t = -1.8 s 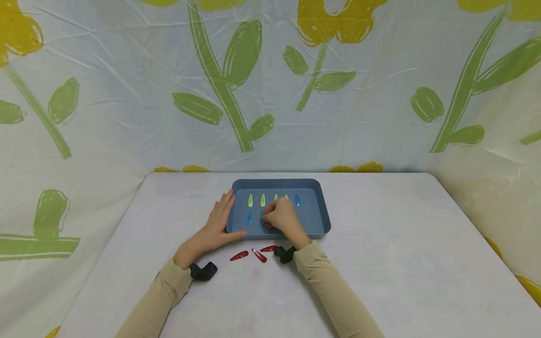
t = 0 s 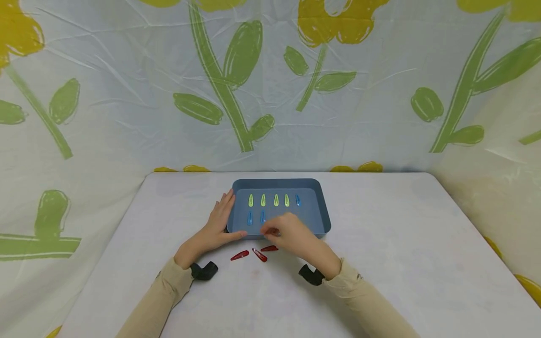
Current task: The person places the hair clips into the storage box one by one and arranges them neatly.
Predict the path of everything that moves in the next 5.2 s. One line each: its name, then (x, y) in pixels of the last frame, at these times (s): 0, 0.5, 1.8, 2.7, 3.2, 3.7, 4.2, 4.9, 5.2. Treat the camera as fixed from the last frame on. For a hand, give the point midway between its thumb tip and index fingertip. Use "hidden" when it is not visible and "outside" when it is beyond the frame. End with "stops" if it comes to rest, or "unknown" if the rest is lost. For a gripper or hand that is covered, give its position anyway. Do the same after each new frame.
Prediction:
red hair clip: (269, 249) (266, 250) (285, 266) (277, 251) (272, 229) (274, 201) (277, 192) (276, 200) (277, 207)
right hand: (263, 237) (275, 261) (289, 265) (279, 253) (274, 232) (275, 205) (276, 191) (277, 197) (278, 205)

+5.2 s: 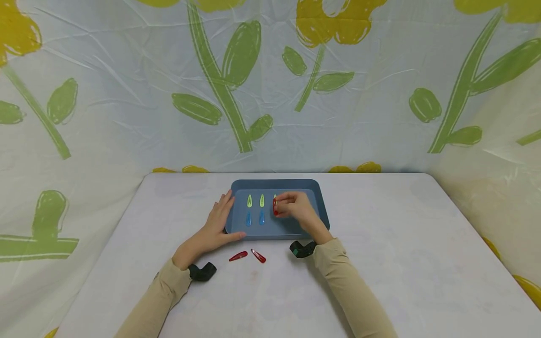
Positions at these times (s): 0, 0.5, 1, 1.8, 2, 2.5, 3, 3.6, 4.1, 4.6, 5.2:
right hand: (276, 205) (277, 210) (276, 213) (277, 215) (277, 215) (277, 214) (276, 211) (262, 223) (254, 248) (255, 261) (257, 265)

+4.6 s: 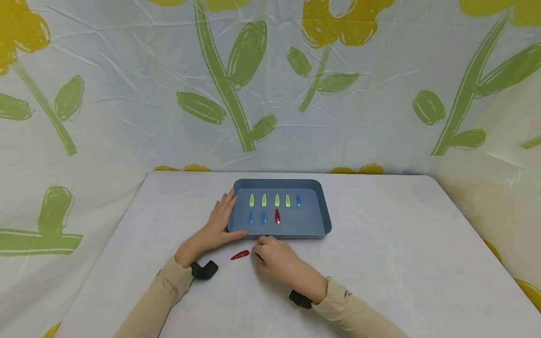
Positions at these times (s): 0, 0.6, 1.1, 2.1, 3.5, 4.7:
red hair clip: (259, 256) hidden hidden (263, 263) (275, 220) (290, 207)
right hand: (258, 260) (259, 265) (261, 268) (269, 268) (276, 219) (292, 204)

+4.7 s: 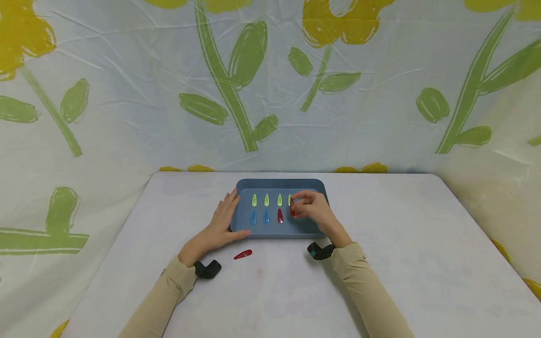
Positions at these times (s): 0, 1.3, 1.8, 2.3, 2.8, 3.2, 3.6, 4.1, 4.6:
right hand: (294, 204) (292, 214) (293, 214) (296, 211) (288, 206) (270, 214) (254, 229) (244, 249) (246, 261)

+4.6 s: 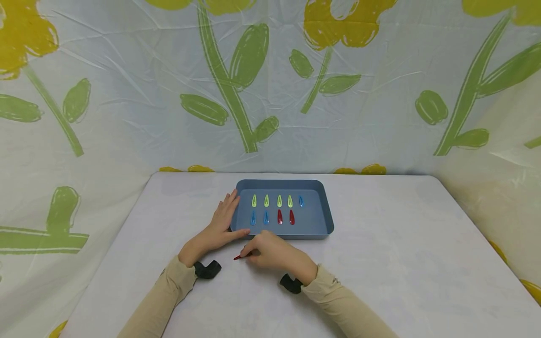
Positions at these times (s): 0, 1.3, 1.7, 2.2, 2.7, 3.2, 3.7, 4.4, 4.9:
red hair clip: (242, 256) (240, 268) (241, 260) (254, 240) (269, 218) (285, 199) (299, 197) (303, 208) (304, 214)
right hand: (246, 261) (243, 269) (244, 263) (256, 243) (270, 221) (287, 201) (299, 199) (304, 209) (303, 215)

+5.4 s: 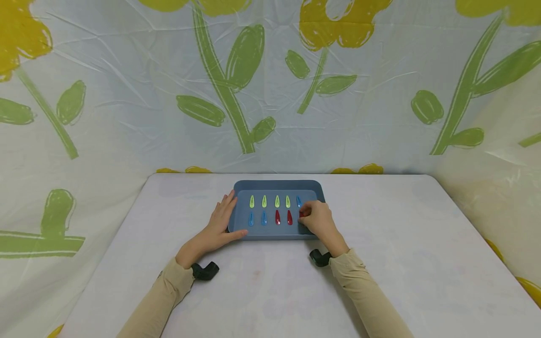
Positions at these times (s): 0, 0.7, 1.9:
right hand: (301, 217) (304, 211) (358, 183)

